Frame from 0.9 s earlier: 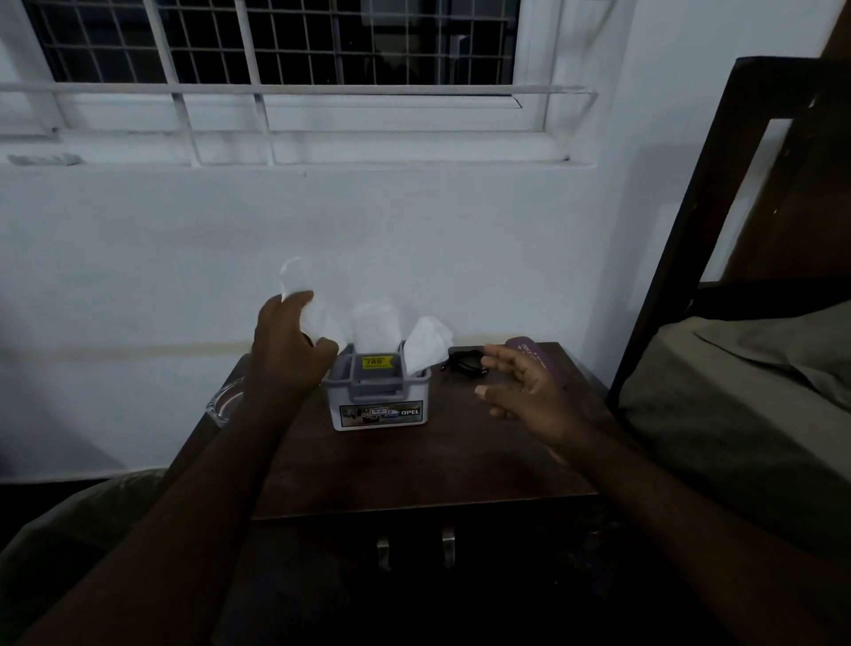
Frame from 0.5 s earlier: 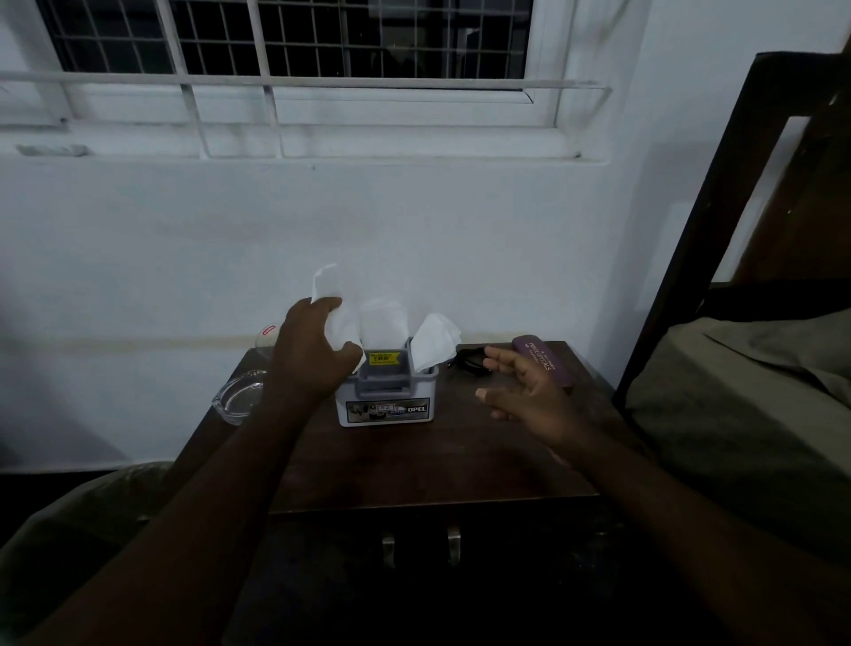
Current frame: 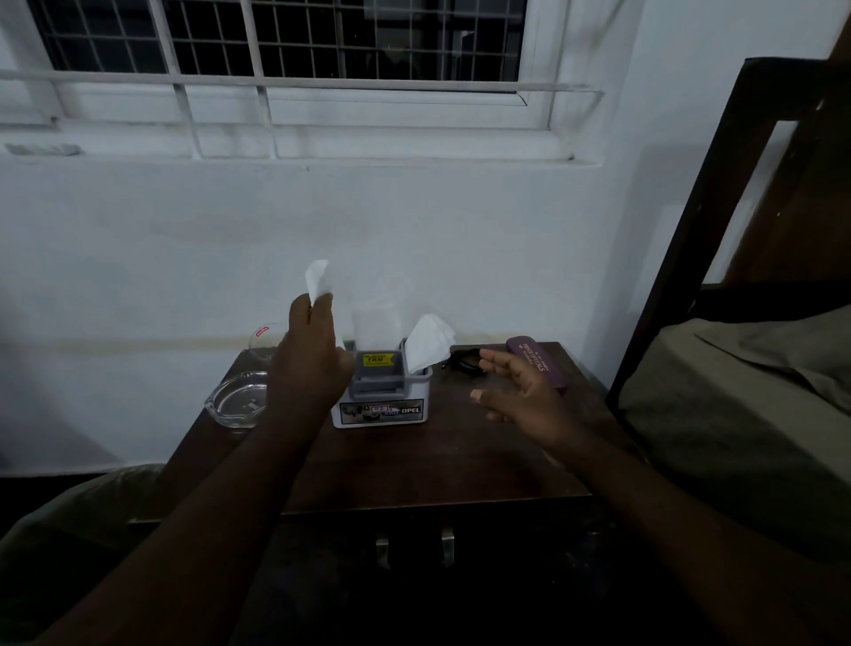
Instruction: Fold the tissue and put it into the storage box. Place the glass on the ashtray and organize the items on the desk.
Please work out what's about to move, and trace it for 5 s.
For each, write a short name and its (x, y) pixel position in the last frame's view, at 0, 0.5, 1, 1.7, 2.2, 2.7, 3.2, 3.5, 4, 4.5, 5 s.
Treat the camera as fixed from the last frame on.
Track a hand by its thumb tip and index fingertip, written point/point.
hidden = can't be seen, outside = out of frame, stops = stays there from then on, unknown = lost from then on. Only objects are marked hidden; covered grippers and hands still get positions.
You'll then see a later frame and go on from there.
folded white tissue: (318, 286) (342, 339) (343, 311) stops
grey plastic storage box: (382, 392) (382, 392) (384, 391) (378, 385) (387, 355) (382, 347) stops
clear drinking glass: (267, 349) (267, 349) (267, 349) (267, 349) (267, 349) (267, 349) (267, 349) (274, 355) (268, 299) (275, 324) (280, 328)
round glass ashtray: (239, 400) (239, 400) (239, 400) (239, 400) (239, 400) (239, 400) (242, 395) (246, 396) (271, 367) (280, 361) (280, 363)
left hand: (341, 350)/(328, 297) (362, 353)/(343, 335) (363, 357)/(349, 370) (332, 382)/(336, 379) (347, 346)/(346, 350) (326, 344)/(320, 311) (265, 431)/(226, 391) (267, 428)/(237, 388) (307, 386)/(263, 354) (308, 361)/(263, 349) (304, 358)/(264, 352)
right hand: (473, 393)/(480, 353) (472, 397)/(478, 356) (464, 405)/(465, 369) (427, 412)/(416, 367) (429, 389)/(420, 332) (425, 383)/(423, 327) (261, 345)/(284, 309) (253, 359)/(289, 343) (247, 306)/(290, 269) (248, 329)/(298, 295) (255, 339)/(298, 302)

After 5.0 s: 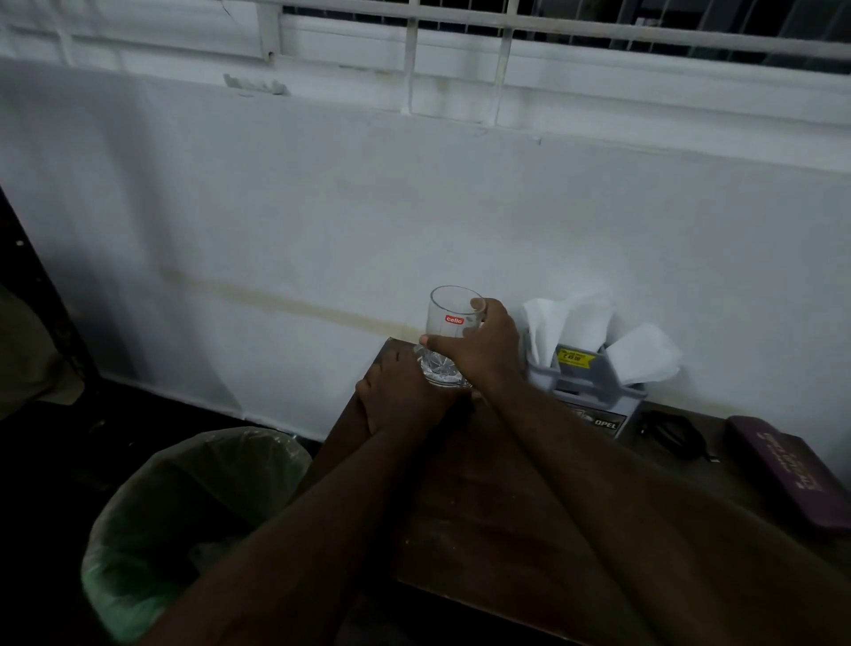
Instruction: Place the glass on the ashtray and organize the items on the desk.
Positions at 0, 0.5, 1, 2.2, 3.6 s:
maroon spectacle case: (790, 470) (790, 470) (790, 470) (790, 470) (767, 461)
left hand: (473, 374)/(421, 351) (454, 369)/(400, 338) (549, 422)/(514, 365) (541, 437)/(542, 387) (537, 439)/(532, 392)
right hand: (422, 337)/(473, 302) (450, 384)/(510, 324) (596, 428)/(653, 405) (651, 431)/(714, 423) (759, 475)/(796, 460)

